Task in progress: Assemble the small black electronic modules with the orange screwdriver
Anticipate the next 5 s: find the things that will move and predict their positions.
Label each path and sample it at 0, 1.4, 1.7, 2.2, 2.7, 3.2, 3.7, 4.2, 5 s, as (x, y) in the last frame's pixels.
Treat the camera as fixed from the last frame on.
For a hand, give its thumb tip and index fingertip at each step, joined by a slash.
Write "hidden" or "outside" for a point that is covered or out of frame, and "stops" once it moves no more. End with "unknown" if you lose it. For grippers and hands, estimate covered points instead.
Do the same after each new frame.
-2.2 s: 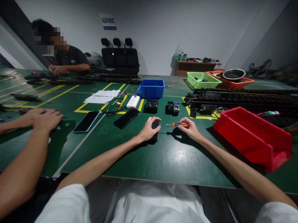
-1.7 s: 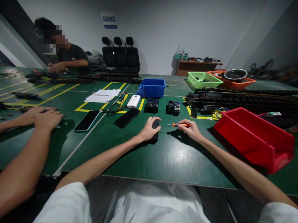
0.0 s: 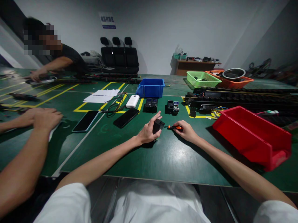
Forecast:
small black electronic module: (158, 127) (162, 130) (161, 130) (159, 128) (159, 126) (158, 124) (160, 121) (161, 124) (161, 125)
left hand: (160, 132)/(161, 115) (165, 135)/(166, 122) (166, 135)/(165, 122) (165, 134)/(162, 121) (165, 133)/(160, 119) (161, 125)/(154, 116) (160, 124)/(155, 116) (163, 130)/(162, 120) (163, 131)/(162, 121)
right hand: (175, 130)/(174, 127) (165, 135)/(166, 124) (165, 135)/(166, 124) (164, 133)/(164, 122) (164, 133)/(163, 120) (164, 130)/(163, 122) (168, 128)/(169, 117) (170, 126)/(169, 117) (170, 125)/(170, 117)

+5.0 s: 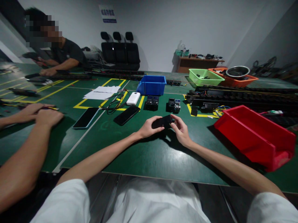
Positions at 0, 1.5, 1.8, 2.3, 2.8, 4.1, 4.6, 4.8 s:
left hand: (164, 129)/(163, 119) (164, 136)/(164, 121) (165, 136)/(164, 121) (166, 135)/(163, 120) (166, 133)/(164, 120) (165, 127)/(160, 118) (162, 123)/(159, 115) (161, 123)/(159, 115)
right hand: (172, 124)/(171, 115) (169, 131)/(169, 118) (170, 130)/(169, 118) (166, 130)/(167, 116) (165, 130)/(165, 119) (168, 126)/(170, 116) stops

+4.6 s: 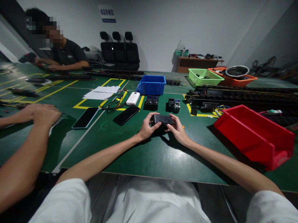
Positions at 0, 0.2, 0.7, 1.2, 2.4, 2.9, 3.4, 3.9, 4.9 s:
small black electronic module: (162, 121) (162, 121) (162, 121) (161, 124) (160, 131) stops
left hand: (162, 123)/(159, 115) (161, 123)/(159, 115) (162, 125)/(158, 113) (165, 132)/(161, 114) (162, 126)/(161, 119) (161, 123)/(162, 121) stops
right hand: (168, 125)/(169, 114) (168, 125)/(169, 115) (169, 123)/(168, 117) (170, 122)/(167, 123) (165, 128)/(165, 136) (165, 131)/(165, 136) (165, 131)/(164, 137) (164, 132)/(164, 137) (164, 134)/(164, 132)

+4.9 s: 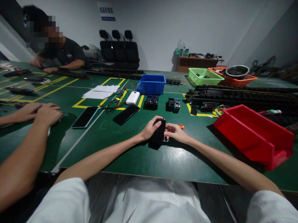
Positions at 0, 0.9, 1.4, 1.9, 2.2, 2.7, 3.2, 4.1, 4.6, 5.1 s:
small black electronic module: (159, 131) (162, 127) (162, 124) (163, 123) (162, 123) (159, 120) (160, 120) (163, 120) (164, 120) (163, 124)
left hand: (161, 122)/(163, 120) (164, 126)/(164, 117) (167, 132)/(165, 117) (167, 132)/(165, 119) (167, 133)/(165, 119) (164, 127)/(161, 116) (164, 126)/(159, 115) (163, 125)/(160, 114) (165, 127)/(162, 117) (167, 132)/(167, 118)
right hand: (164, 134)/(164, 132) (165, 130)/(166, 125) (166, 128)/(166, 121) (165, 129)/(165, 120) (165, 129)/(165, 119) (165, 129)/(165, 119) (167, 128)/(167, 119) (168, 127)/(170, 115) (171, 125)/(173, 114) (170, 127)/(168, 118)

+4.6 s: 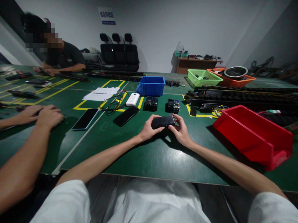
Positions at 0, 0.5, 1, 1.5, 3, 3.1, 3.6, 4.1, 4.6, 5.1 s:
small black electronic module: (163, 121) (162, 125) (161, 124) (155, 120) stops
left hand: (164, 128)/(161, 118) (166, 133)/(166, 119) (164, 130)/(164, 114) (160, 123)/(154, 112) stops
right hand: (170, 126)/(172, 115) (169, 128)/(167, 119) (169, 128)/(168, 117) (174, 132)/(173, 126) (178, 127)/(179, 127) (178, 127)/(179, 127) (178, 127)/(178, 126) (179, 127)/(179, 126) stops

